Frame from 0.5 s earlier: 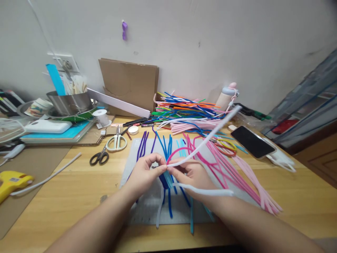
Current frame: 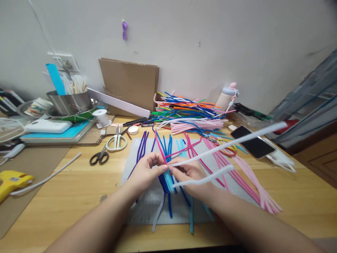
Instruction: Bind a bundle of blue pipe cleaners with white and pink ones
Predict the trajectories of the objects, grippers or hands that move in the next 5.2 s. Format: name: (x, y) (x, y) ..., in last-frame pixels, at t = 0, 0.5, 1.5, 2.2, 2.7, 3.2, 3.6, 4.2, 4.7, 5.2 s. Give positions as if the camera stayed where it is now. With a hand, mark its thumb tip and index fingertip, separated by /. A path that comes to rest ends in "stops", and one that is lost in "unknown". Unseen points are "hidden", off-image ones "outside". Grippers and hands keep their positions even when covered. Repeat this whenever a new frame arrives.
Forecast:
blue pipe cleaner bundle with white stems: (167, 181) (165, 181) (165, 180) (167, 176) (168, 179) (169, 182) (168, 183) (171, 174) (176, 170) (172, 182)
hot pink pipe cleaner: (160, 144) (164, 131) (152, 119) (146, 120) (93, 173) (124, 151) (123, 151) (165, 161) (211, 108) (133, 209)
left hand: (170, 166)/(164, 165) (169, 166)/(159, 164) (168, 166)/(164, 164) (162, 160)/(161, 157) (165, 165)/(166, 167) (165, 167)/(167, 169) (164, 167)/(165, 171) (163, 172)/(167, 168) (153, 147)/(155, 149) (168, 166)/(166, 166)
right hand: (170, 168)/(166, 172) (170, 168)/(166, 173) (167, 167)/(165, 169) (167, 164)/(167, 165) (169, 168)/(165, 167) (170, 169)/(168, 172) (170, 171)/(168, 174) (171, 162)/(169, 163) (174, 156)/(175, 157) (168, 168)/(170, 169)

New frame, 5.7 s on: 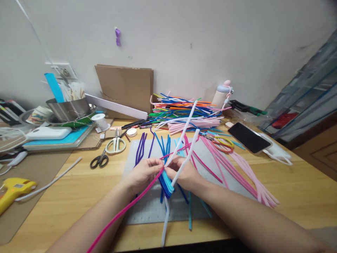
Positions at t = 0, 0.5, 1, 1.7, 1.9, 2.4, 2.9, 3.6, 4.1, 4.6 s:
blue pipe cleaner bundle with white stems: (166, 183) (167, 184) (165, 182) (163, 182) (164, 185) (165, 186) (162, 176) (160, 165) (162, 164) (163, 168)
hot pink pipe cleaner: (129, 207) (126, 208) (151, 213) (143, 212) (148, 214) (155, 215) (156, 207) (200, 162) (219, 169) (223, 174)
left hand: (166, 167)/(163, 168) (164, 167)/(163, 167) (164, 165)/(163, 163) (164, 165)/(164, 167) (165, 167)/(165, 170) (166, 168)/(168, 171) (159, 158)/(158, 163) (154, 152)/(156, 155) (157, 156)/(156, 159) (161, 160)/(159, 162)
right hand: (165, 170)/(165, 169) (165, 168)/(165, 170) (165, 167)/(165, 168) (164, 162)/(165, 161) (163, 163)/(166, 164) (163, 163)/(166, 166) (166, 160)/(166, 157) (167, 157)/(169, 162) (166, 159)/(168, 161) (162, 166)/(162, 164)

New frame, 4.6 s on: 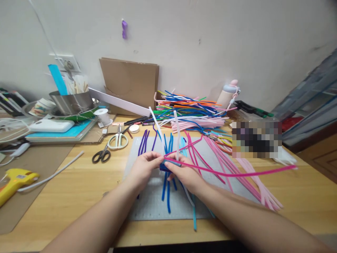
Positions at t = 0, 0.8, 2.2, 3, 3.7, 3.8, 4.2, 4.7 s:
blue pipe cleaner bundle with white stems: (166, 166) (169, 168) (164, 178) (164, 170) (168, 154) (168, 151) (163, 151) (159, 149)
hot pink pipe cleaner: (229, 175) (221, 167) (189, 209) (202, 201) (194, 153) (197, 154) (205, 165) (195, 172)
left hand: (165, 158)/(162, 160) (164, 156)/(164, 157) (168, 162)/(169, 164) (164, 156)/(164, 160) (160, 152)/(160, 150) (167, 159)/(166, 157) (166, 157)/(167, 154) (163, 156)/(164, 156)
right hand: (165, 163)/(166, 162) (165, 163)/(167, 164) (167, 159)/(169, 159) (169, 157)/(168, 156) (178, 149)/(177, 152) (179, 149)/(177, 151) (176, 154)/(173, 157) (173, 153)/(171, 149)

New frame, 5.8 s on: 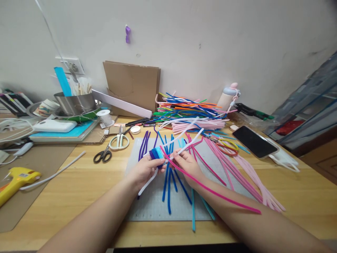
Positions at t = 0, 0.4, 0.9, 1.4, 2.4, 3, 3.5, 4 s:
blue pipe cleaner bundle with white stems: (157, 154) (156, 153) (155, 153) (151, 150) (160, 162) (164, 174) (167, 178) (167, 178)
hot pink pipe cleaner: (208, 190) (202, 197) (202, 197) (186, 191) (192, 196) (182, 208) (196, 210) (198, 210)
left hand: (167, 160)/(167, 156) (166, 159)/(167, 158) (166, 157)/(166, 157) (164, 156)/(162, 157) (159, 152)/(160, 148) (166, 160)/(167, 160) (168, 163)/(168, 165) (168, 163)/(168, 166)
right hand: (174, 152)/(175, 157) (166, 163)/(168, 164) (166, 163)/(170, 164) (171, 160)/(168, 161) (166, 162)/(168, 166) (170, 157)/(170, 157) (166, 162)/(168, 161) (167, 161)/(168, 161)

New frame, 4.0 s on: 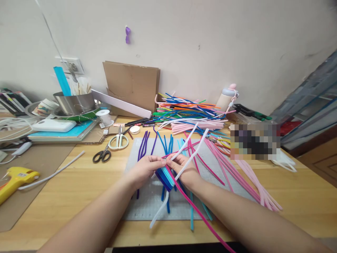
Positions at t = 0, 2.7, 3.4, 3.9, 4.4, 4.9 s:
blue pipe cleaner bundle with white stems: (166, 178) (171, 141) (174, 142) (169, 147) stops
hot pink pipe cleaner: (196, 209) (195, 195) (195, 193) (179, 202) (177, 201) (171, 201)
left hand: (167, 163)/(167, 166) (167, 181)/(164, 180) (169, 167)/(168, 170) (165, 154)/(162, 154) (163, 152)/(161, 153) (162, 151)/(160, 153)
right hand: (166, 161)/(167, 161) (176, 150)/(177, 149) (178, 151)/(178, 149) (173, 155)/(174, 154) (176, 151)/(175, 153) (176, 153)/(176, 153)

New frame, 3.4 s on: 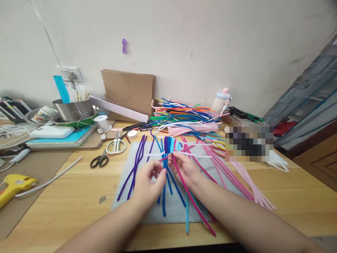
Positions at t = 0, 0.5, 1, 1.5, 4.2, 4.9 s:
blue pipe cleaner bundle with white stems: (170, 145) (164, 151) (163, 151) (163, 151) (162, 160) (160, 158)
hot pink pipe cleaner: (190, 195) (174, 205) (172, 204) (165, 203) (159, 214) (159, 212)
left hand: (164, 170)/(162, 173) (160, 157)/(157, 157) (159, 155)/(157, 156) (157, 155)/(155, 156) unknown
right hand: (173, 154)/(173, 152) (168, 158)/(169, 157) (170, 154)/(170, 156) (170, 156)/(171, 156) (165, 162)/(165, 165) (169, 168)/(161, 165)

